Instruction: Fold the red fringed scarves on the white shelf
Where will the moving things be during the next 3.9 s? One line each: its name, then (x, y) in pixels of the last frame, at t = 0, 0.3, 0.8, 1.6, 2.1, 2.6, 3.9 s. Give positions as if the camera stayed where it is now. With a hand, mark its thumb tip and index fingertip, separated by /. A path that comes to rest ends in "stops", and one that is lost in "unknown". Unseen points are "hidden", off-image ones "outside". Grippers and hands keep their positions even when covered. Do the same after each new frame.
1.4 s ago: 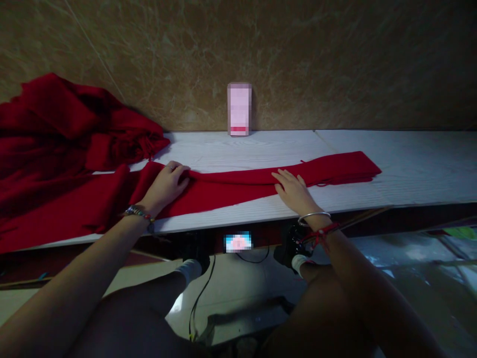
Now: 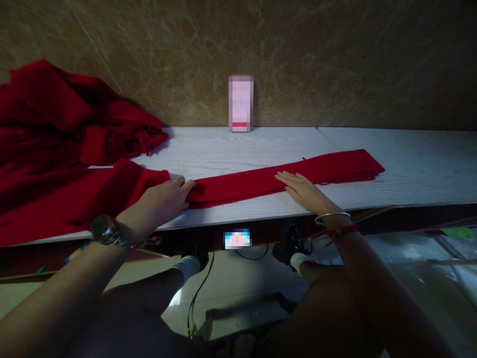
red fringed scarf: (153, 183) (147, 177) (153, 179) (159, 185) (159, 185) (157, 184) (164, 187)
right hand: (285, 186)/(270, 177) (283, 185)/(268, 179) (286, 185)/(273, 180) (293, 185)/(272, 177) (292, 187)/(272, 180) (292, 188)/(273, 181) (307, 180)/(290, 176)

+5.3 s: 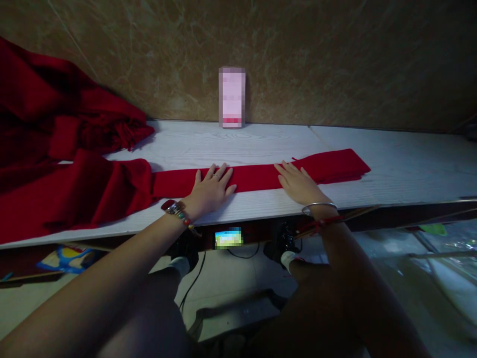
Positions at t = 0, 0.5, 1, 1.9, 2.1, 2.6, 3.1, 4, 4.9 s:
left hand: (234, 185)/(231, 170) (229, 183)/(225, 169) (243, 188)/(239, 172) (204, 194)/(204, 176) (206, 194)/(204, 176) (222, 180)/(217, 167) (228, 184)/(230, 170) (237, 183)/(235, 169) (219, 182)/(215, 168)
right hand: (278, 178)/(272, 167) (310, 170)/(304, 158) (260, 186)/(252, 173) (232, 181)/(228, 168) (245, 179)/(241, 167) (258, 175)/(255, 163) (279, 177)/(278, 166) (262, 181)/(256, 167) (291, 177)/(288, 167)

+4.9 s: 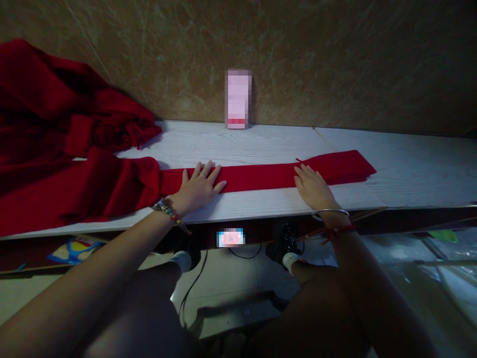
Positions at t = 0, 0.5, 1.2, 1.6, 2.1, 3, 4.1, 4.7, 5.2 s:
red fringed scarf: (155, 183) (155, 183) (155, 183) (155, 183) (148, 181) (146, 177) (147, 180) (152, 185) (152, 185)
left hand: (223, 180)/(219, 167) (235, 181)/(230, 168) (237, 182)/(232, 168) (234, 182)/(231, 168) (195, 186)/(194, 169) (167, 180)/(180, 180) (200, 190)/(206, 179) (208, 187)/(211, 172) (208, 188)/(212, 174)
right hand: (294, 177)/(291, 167) (248, 179)/(244, 166) (284, 179)/(282, 168) (254, 185)/(250, 172) (256, 187)/(253, 172) (250, 185)/(228, 181) (247, 190)/(229, 185) (229, 186)/(226, 171) (292, 180)/(291, 168)

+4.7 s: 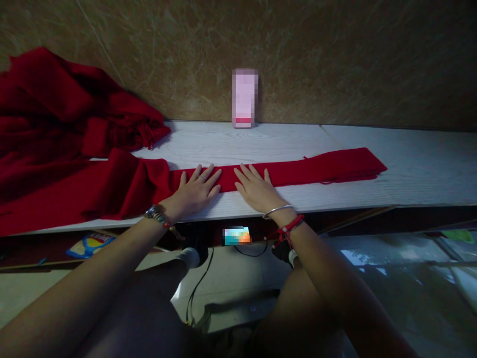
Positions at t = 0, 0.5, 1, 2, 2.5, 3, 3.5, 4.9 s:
left hand: (217, 185)/(219, 171) (217, 187)/(220, 173) (239, 178)/(237, 165) (242, 178)/(236, 163) (230, 180)/(228, 167) (229, 178)/(225, 165) (242, 181)/(238, 166) unknown
right hand: (238, 184)/(234, 170) (300, 178)/(298, 166) (255, 180)/(252, 167) (259, 176)/(255, 162) (290, 175)/(286, 164) (293, 175)/(288, 162) (287, 176)/(282, 166) (288, 182)/(274, 182)

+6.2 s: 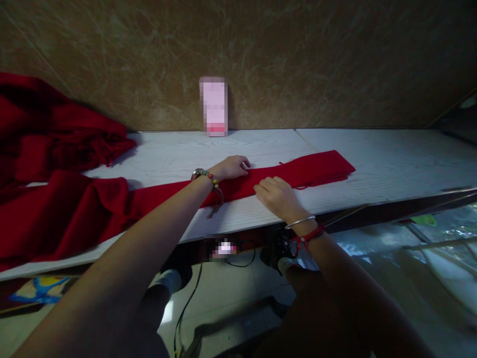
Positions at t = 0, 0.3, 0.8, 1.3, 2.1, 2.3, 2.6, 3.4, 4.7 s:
red fringed scarf: (128, 204) (128, 204) (127, 205) (128, 205) (220, 182) (226, 184) (230, 187) (224, 175) (226, 188)
left hand: (247, 174)/(249, 168) (247, 174)/(249, 170) (244, 175)/(248, 170) (245, 174)/(248, 169) (350, 103)/(351, 95) (344, 168)/(338, 147) (317, 178)/(324, 171) (295, 162)/(313, 155) (333, 174)/(326, 158)
right hand: (257, 189)/(256, 195) (258, 189)/(255, 195) (256, 190)/(253, 194) (256, 188)/(254, 195) (375, 124)/(360, 114) (357, 160)/(346, 153) (356, 164)/(343, 155) (355, 168)/(342, 159) (343, 148)/(335, 145)

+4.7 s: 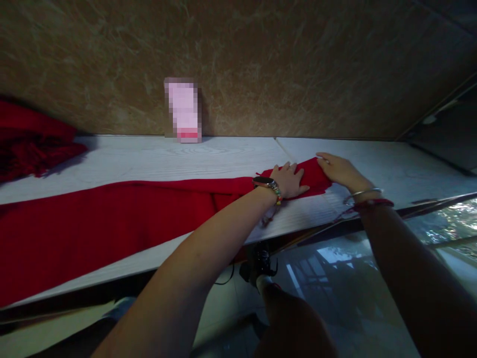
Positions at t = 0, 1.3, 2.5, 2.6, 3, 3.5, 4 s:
red fringed scarf: (185, 205) (82, 222) (89, 221) stops
left hand: (308, 186)/(302, 170) (211, 211)/(210, 181) (211, 213)/(210, 184) (211, 213)/(210, 184) (211, 214)/(211, 185) (211, 215)/(211, 186) (208, 212)/(207, 184)
right hand: (319, 160)/(312, 155) (226, 183)/(218, 172) (239, 174)/(235, 170) (240, 173)/(235, 172) (236, 168)/(237, 176) (231, 161)/(242, 179) (224, 178)/(220, 175)

